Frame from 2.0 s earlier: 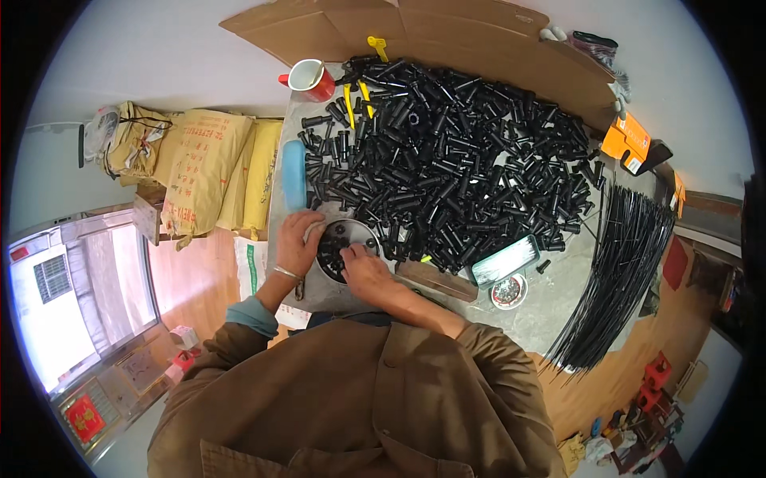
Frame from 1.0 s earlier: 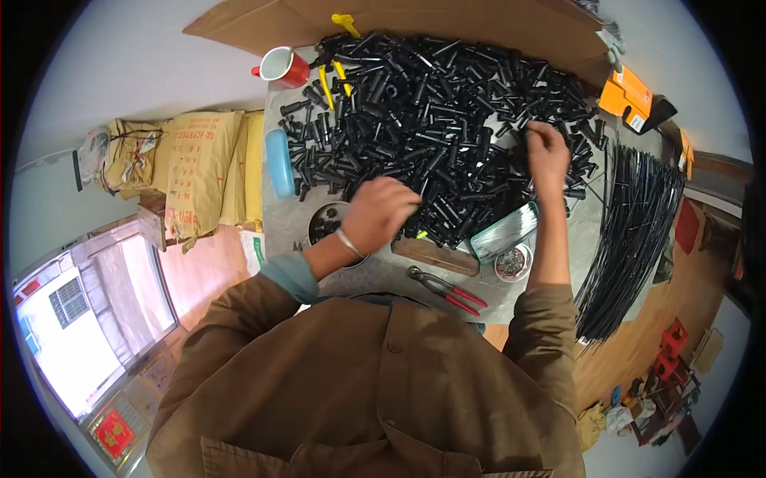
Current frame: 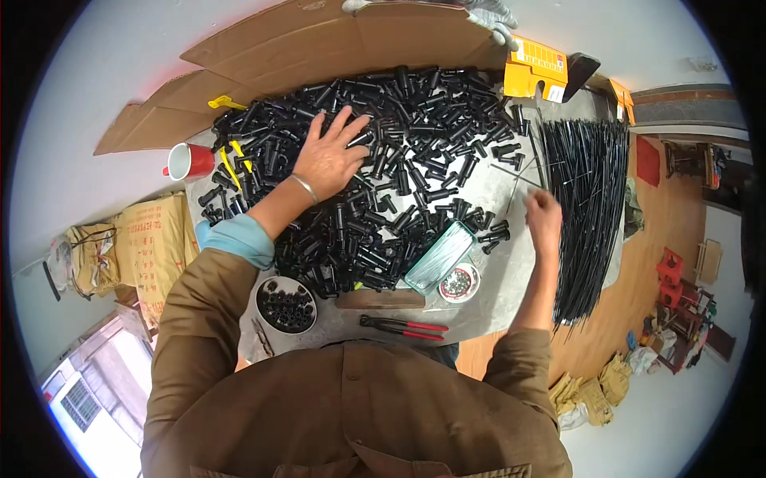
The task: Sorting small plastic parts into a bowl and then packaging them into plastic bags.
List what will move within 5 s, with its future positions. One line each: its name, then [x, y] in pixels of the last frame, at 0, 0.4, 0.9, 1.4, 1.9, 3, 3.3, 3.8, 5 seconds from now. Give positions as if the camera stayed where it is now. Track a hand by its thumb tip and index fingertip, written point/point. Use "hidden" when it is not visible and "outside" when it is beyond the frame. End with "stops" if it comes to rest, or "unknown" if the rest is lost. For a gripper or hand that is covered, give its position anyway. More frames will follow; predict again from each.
pile of black plastic tubes: [359, 179] [360, 169] [358, 174] [350, 178] [350, 181] [347, 173] [343, 169] [338, 174] [336, 169]
left hand: [354, 162]/[362, 153] [390, 147]/[401, 136] [430, 137]/[429, 111] [351, 156]/[341, 140] [337, 144]/[335, 124] [318, 158]/[321, 134] [320, 249]/[319, 234] [320, 228]/[319, 216] [289, 242]/[291, 231]
right hand: [526, 195]/[526, 193] [480, 211]/[485, 210] [468, 124]/[471, 107] [432, 140]/[431, 129] [448, 112]/[440, 93] [418, 134]/[404, 113] [389, 227]/[371, 210] [381, 242]/[364, 229] [410, 214]/[395, 193]

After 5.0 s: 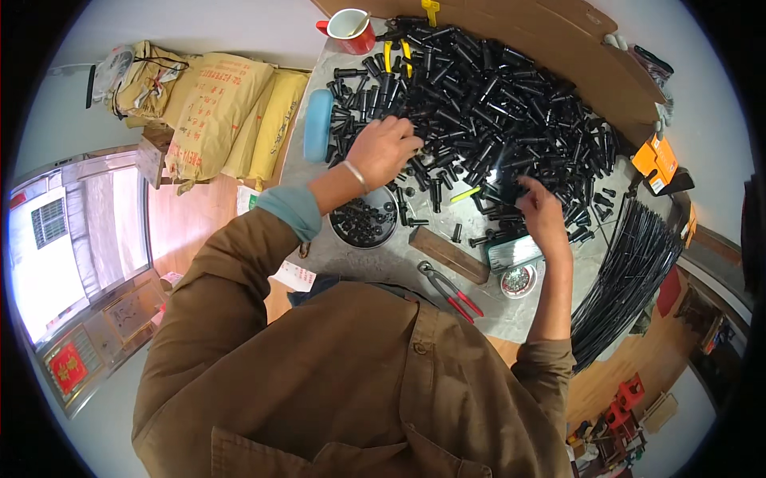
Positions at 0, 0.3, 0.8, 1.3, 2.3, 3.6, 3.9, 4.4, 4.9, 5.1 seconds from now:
round metal bowl: [364, 217] [366, 211] [365, 209] [360, 218] [359, 237] stops
pile of black plastic tubes: [479, 125] [479, 130] [479, 130] [479, 130] [485, 119] [497, 130] [495, 130] [491, 138] [482, 134] [491, 132]
brown wooden block: [449, 255] [449, 255] [444, 251] [415, 225] [451, 256] stops
left hand: [409, 156]/[419, 148] [349, 209]/[350, 200] [338, 226]/[334, 214] [330, 235]/[329, 221] [335, 192]/[331, 173] [415, 96]/[400, 76] [463, 115]/[460, 91] [449, 38]/[432, 27] [476, 81]/[472, 75] [476, 117]/[479, 104]
right hand: [522, 200]/[520, 176] [508, 252]/[506, 241] [466, 258]/[464, 253] [418, 238]/[410, 222] [449, 156]/[449, 128] [612, 188]/[623, 182] [558, 150]/[560, 137] [593, 135]/[602, 124] [507, 107]/[512, 83] [501, 125]/[508, 96]

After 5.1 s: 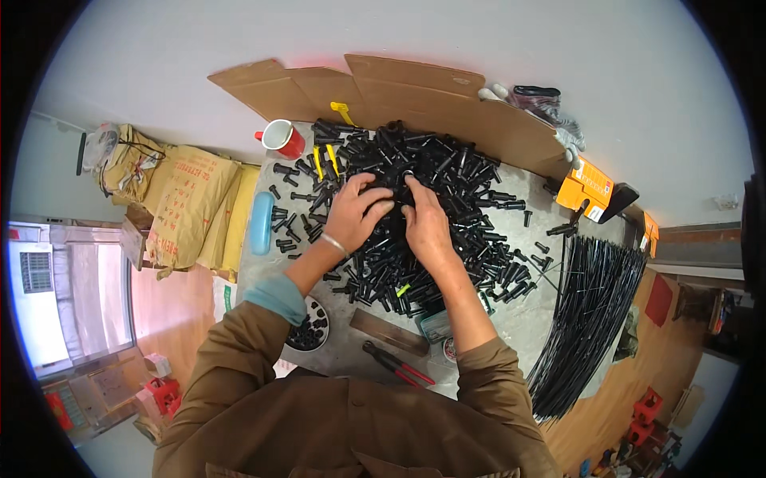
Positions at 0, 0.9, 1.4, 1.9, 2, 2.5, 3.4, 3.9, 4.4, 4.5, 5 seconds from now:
translucent plastic bag with red print: [101, 145] [101, 145] [101, 145] [101, 145] [101, 145] [101, 145] [110, 144] [96, 223] [116, 217] [118, 218] [164, 245]
pile of black plastic tubes: [405, 215] [368, 206] stops
left hand: [385, 206]/[387, 193] [229, 354]/[227, 344] [201, 397]/[201, 394] [184, 365]/[186, 362] [174, 349]/[176, 346] [138, 303]/[139, 299] [121, 267]/[124, 266] [92, 216]/[99, 205] [127, 240]/[133, 228] [122, 226]/[129, 220] [119, 238]/[133, 236]
right hand: [411, 207]/[413, 179] [367, 291]/[351, 271] [223, 292]/[215, 281] [204, 277]/[208, 268] [207, 269]/[212, 262] [121, 205]/[124, 192] [96, 131]/[99, 129] [84, 208]/[85, 207] [100, 235]/[101, 226] [102, 247]/[102, 235] [177, 289]/[200, 282]

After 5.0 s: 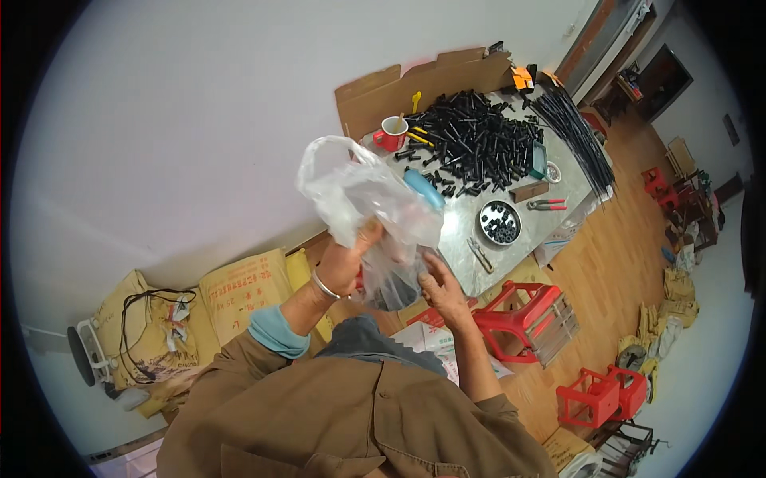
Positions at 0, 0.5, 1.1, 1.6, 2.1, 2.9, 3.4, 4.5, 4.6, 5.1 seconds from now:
translucent plastic bag with red print: [385, 239] [443, 157] [447, 160] [483, 152] [469, 170] [487, 135] [477, 150] [463, 148] stops
left hand: [374, 220]/[386, 210] [478, 175]/[492, 161] [470, 206]/[479, 181] [447, 137]/[443, 133] [432, 122]/[448, 136] [433, 97]/[451, 111] [433, 109]/[446, 120] [432, 112]/[441, 120] stops
right hand: [423, 275]/[429, 255] [479, 182]/[484, 170] [495, 175]/[499, 170] [545, 149]/[539, 145] [493, 161]/[493, 164] [503, 143]/[498, 146] [508, 216]/[513, 213] [484, 160]/[472, 150] [485, 162]/[472, 151] [499, 167]/[488, 163]

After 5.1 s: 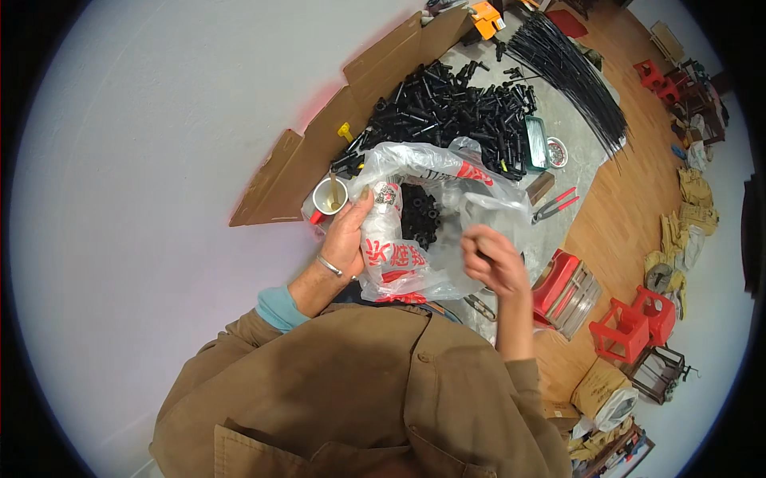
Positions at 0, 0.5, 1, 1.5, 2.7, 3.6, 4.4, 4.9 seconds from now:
translucent plastic bag with red print: [431, 221] [439, 228] [430, 226] [435, 230] [439, 234] [416, 227] stops
right hand: [489, 241]/[473, 233] [534, 260]/[537, 250] [405, 226]/[408, 209] [420, 222]/[421, 221] [545, 258]/[539, 249] [442, 216]/[421, 214] [465, 223]/[438, 209] unknown

